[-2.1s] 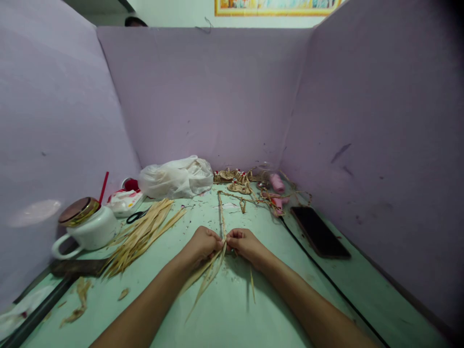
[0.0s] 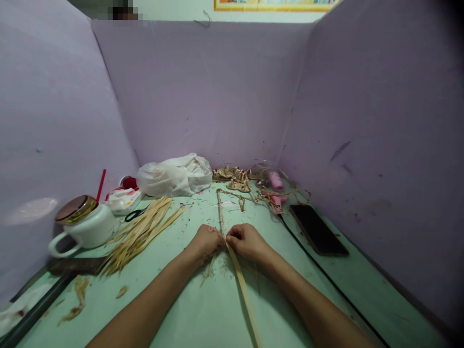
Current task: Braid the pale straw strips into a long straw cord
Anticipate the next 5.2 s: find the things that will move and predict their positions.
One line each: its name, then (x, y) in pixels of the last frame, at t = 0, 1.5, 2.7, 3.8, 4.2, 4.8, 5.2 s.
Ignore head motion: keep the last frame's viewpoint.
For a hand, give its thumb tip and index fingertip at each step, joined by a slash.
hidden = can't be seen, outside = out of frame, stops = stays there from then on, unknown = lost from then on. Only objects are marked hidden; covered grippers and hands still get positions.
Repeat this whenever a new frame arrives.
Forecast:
pale straw strip: (243, 288) (276, 293) (223, 288) (228, 289) (230, 288) (233, 295) (232, 294)
pale straw strip: hidden hidden (171, 216) (175, 246) (163, 260) (186, 274) (192, 269)
left hand: (223, 244)/(222, 243) (220, 244)/(219, 246) (171, 219)/(173, 220) (182, 235)/(184, 237) (185, 230)/(184, 232) (212, 242)/(209, 249) (218, 242)/(215, 247)

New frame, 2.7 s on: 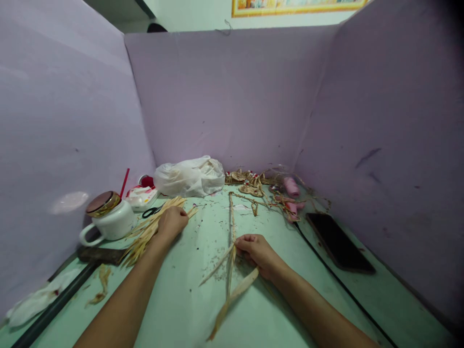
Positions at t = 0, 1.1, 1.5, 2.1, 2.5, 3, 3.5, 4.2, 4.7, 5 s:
pale straw strip: (236, 292) (241, 294) (243, 293) (246, 300) (245, 299) (245, 299) (243, 300) (274, 309) (282, 302) (278, 307)
pale straw strip: (186, 215) (189, 244) (179, 257) (200, 273) (206, 268) (201, 279) (225, 289) (253, 293) (269, 290) (266, 294)
left hand: (185, 218)/(187, 219) (196, 234)/(198, 237) (200, 230)/(198, 231) (226, 245)/(222, 251) (232, 245)/(228, 249) (231, 246)/(229, 249) (234, 250)/(232, 250) (234, 250)/(231, 249) (237, 246)/(237, 249) (237, 248)/(232, 248)

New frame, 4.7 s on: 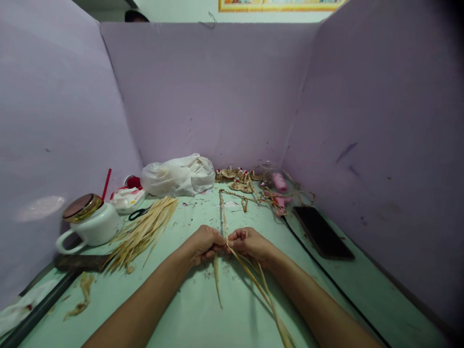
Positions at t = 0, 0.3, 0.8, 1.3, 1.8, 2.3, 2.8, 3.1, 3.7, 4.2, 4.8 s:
pale straw strip: (257, 284) (254, 288) (261, 313) (257, 302) (252, 291) (264, 295) (264, 295) (274, 294) (256, 295) (267, 296) hidden
left hand: (226, 244)/(226, 246) (226, 246)/(221, 245) (224, 248)/(219, 244) (226, 245)/(221, 245) (227, 246)/(223, 246) (226, 250)/(225, 250) (226, 250)/(226, 250) (225, 249)/(228, 253) (221, 252)/(218, 257) (225, 240)/(224, 248) (227, 255)/(225, 258)
right hand: (227, 246)/(229, 249) (229, 247)/(231, 247) (231, 252)/(228, 258) (231, 233)/(233, 245) (226, 245)/(227, 246) (233, 258)/(235, 258) (235, 261)/(235, 259) (226, 246)/(229, 251) (224, 244)/(226, 246) (228, 247)/(229, 246) (231, 252)/(228, 253)

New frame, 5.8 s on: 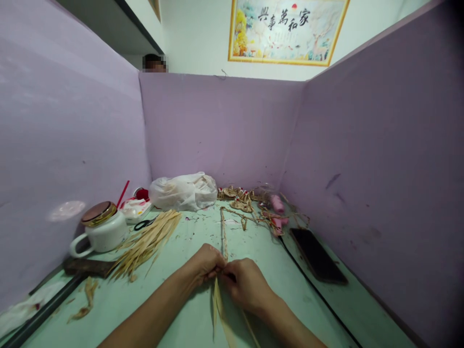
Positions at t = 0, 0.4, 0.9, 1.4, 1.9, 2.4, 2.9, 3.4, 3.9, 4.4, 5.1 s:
left hand: (225, 267)/(224, 268) (224, 267)/(223, 268) (221, 273)/(221, 276) (232, 278)/(229, 283) (227, 271)/(227, 273) (225, 272)/(225, 273) (225, 272)/(223, 272) (226, 271)/(225, 273) (219, 277)/(220, 281) (229, 282)/(227, 289) (224, 275)/(224, 277)
right hand: (225, 273)/(225, 281) (228, 261)/(226, 267) (228, 267)/(228, 272) (229, 265)/(229, 266) (227, 264)/(228, 268) (233, 269)/(231, 274) (227, 278)/(228, 284) (228, 268)/(229, 272) (230, 272)/(229, 275) (229, 270)/(228, 270) (229, 269)/(227, 273)

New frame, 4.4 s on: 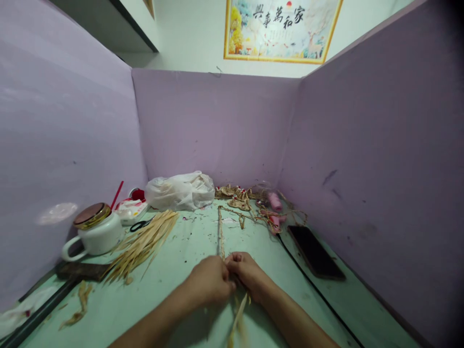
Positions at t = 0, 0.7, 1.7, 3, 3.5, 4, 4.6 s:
left hand: (226, 282)/(225, 288) (221, 275)/(221, 277) (222, 275)/(221, 278) (219, 276)/(219, 278) (174, 231)/(175, 233) unknown
right hand: (227, 269)/(226, 269) (227, 269)/(225, 273) (232, 274)/(231, 279) (226, 273)/(226, 273) stops

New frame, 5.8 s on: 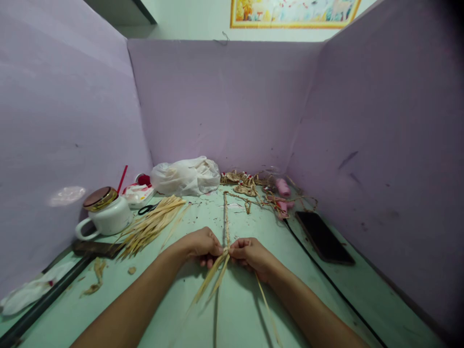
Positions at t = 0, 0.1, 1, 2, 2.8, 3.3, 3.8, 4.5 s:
pale straw strip: (205, 282) (204, 285) (224, 298) (249, 309) (263, 333) (255, 330) (258, 324) (273, 316)
left hand: (225, 255)/(219, 260) (225, 253)/(219, 260) (227, 259)/(228, 263) (232, 259)/(230, 260) (231, 253)/(225, 252) (231, 257)/(226, 255) (231, 256)/(228, 256) (232, 255)/(222, 252)
right hand: (229, 252)/(231, 253) (229, 251)/(231, 254) (228, 256)/(229, 256) (232, 253)/(234, 253) (230, 258)/(235, 253) (238, 257)/(243, 261) (235, 261)/(236, 266) (233, 252)/(240, 258)

